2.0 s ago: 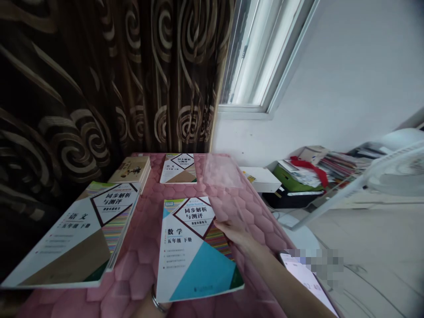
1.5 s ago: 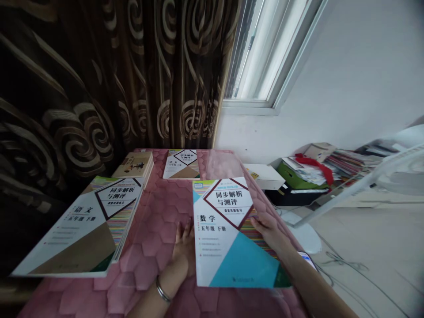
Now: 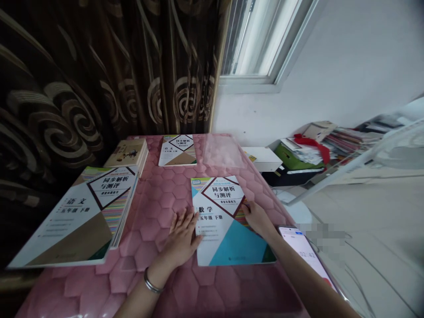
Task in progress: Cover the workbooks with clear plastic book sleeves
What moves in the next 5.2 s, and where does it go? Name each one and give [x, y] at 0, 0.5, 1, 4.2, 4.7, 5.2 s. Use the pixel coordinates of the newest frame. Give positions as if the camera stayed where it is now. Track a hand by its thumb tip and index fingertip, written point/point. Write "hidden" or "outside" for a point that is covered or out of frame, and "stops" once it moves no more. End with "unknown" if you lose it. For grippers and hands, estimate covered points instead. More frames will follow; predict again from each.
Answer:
blue and white math workbook: [227, 220] [226, 221] [224, 222] [206, 242] stops
clear plastic book sleeve: [223, 151] [223, 151] [223, 151] [195, 162] [195, 179] [192, 195]
left hand: [201, 234]/[199, 213] [202, 236]/[199, 214] [199, 234]/[199, 213] [174, 159]/[176, 158] [186, 178]/[187, 173] [190, 217]/[188, 203]

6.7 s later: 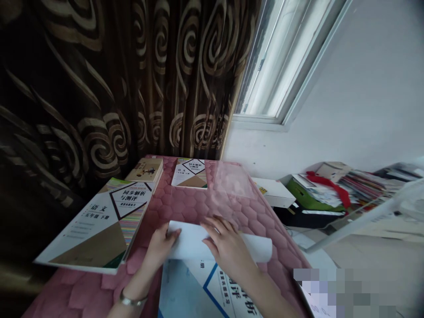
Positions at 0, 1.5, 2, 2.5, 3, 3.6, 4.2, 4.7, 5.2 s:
blue and white math workbook: [213, 272] [212, 258] [211, 255] [211, 253] [211, 253] [211, 256] stops
clear plastic book sleeve: [209, 218] [206, 209] [205, 208] [206, 206] [204, 200] [204, 205] [205, 207] [207, 208] [206, 203]
left hand: [179, 230]/[176, 235] [172, 211]/[172, 211] [173, 210]/[174, 213] [174, 208]/[171, 209] [175, 208]/[172, 201] [172, 213]/[173, 210] [171, 212]/[173, 214] [172, 209]/[172, 212] [168, 211]/[171, 212]
right hand: [204, 237]/[198, 226] [190, 222]/[187, 216] [182, 224]/[180, 215] [174, 229]/[175, 216] [182, 218]/[180, 209] [182, 217]/[178, 214] [178, 222]/[174, 221] [181, 227]/[178, 223] [182, 220]/[180, 220]

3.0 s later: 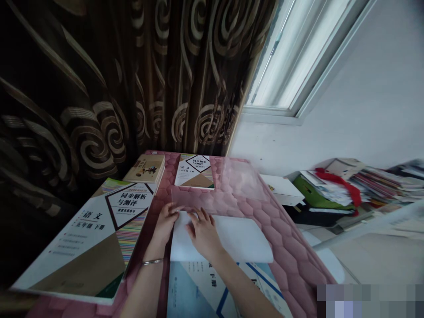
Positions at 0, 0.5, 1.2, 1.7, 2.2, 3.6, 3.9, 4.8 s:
left hand: [180, 214]/[177, 205] [176, 218]/[177, 214] [175, 216]/[177, 219] [176, 213]/[176, 216] [172, 215]/[175, 217] [174, 213]/[176, 209] [178, 216]/[177, 213] [184, 209]/[187, 208]
right hand: [188, 226]/[186, 214] [188, 223]/[183, 219] [184, 231]/[179, 228] [187, 236]/[184, 230] [188, 227]/[186, 226] [187, 230]/[184, 229] [185, 231]/[185, 232] [184, 237]/[185, 227]

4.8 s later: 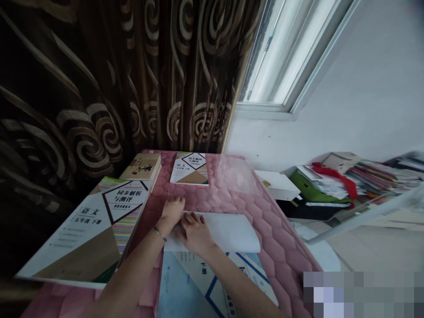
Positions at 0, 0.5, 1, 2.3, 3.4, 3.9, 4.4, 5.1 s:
blue and white math workbook: [213, 263] [213, 258] [210, 254] [210, 256] [213, 253] [214, 254] stops
clear plastic book sleeve: [207, 204] [208, 198] [205, 196] [203, 198] [206, 189] [208, 190] [206, 191] [210, 192]
left hand: [178, 205]/[182, 204] [172, 203]/[174, 205] [170, 210]/[165, 203] [167, 212]/[167, 206] [171, 204]/[170, 206] stops
right hand: [177, 230]/[179, 221] [178, 222]/[180, 213] [208, 213]/[207, 205] [232, 207]/[233, 212] unknown

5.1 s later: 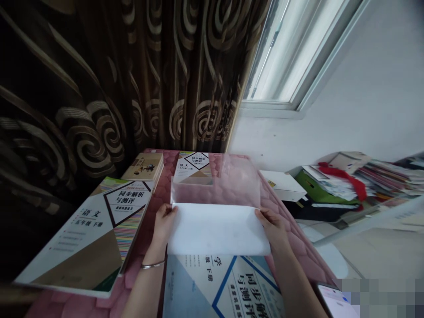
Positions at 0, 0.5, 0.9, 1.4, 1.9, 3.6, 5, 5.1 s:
left hand: [177, 208]/[174, 210] [176, 207]/[173, 211] [176, 204]/[174, 210] [186, 214]/[184, 204] [237, 219]/[236, 213] [248, 210]/[242, 217] [177, 210]/[177, 205] [175, 210]/[171, 206]
right hand: [254, 210]/[255, 212] [255, 211]/[257, 214] [257, 210]/[258, 214] [255, 209]/[256, 213] [254, 211]/[252, 213] [259, 218]/[263, 226] stops

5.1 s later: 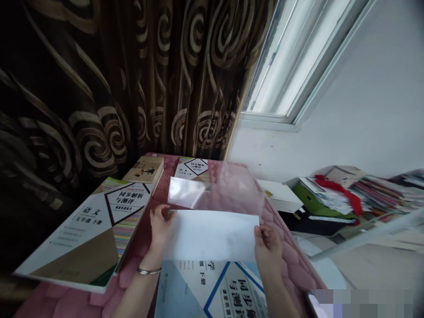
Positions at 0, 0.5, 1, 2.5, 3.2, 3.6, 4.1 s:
left hand: [172, 212]/[169, 208] [175, 213]/[171, 221] stops
right hand: [256, 226]/[258, 230] [255, 227]/[258, 232] [256, 229]/[259, 233] [253, 224]/[258, 226] [246, 219]/[259, 219] [244, 218]/[260, 212] [239, 215]/[246, 210]

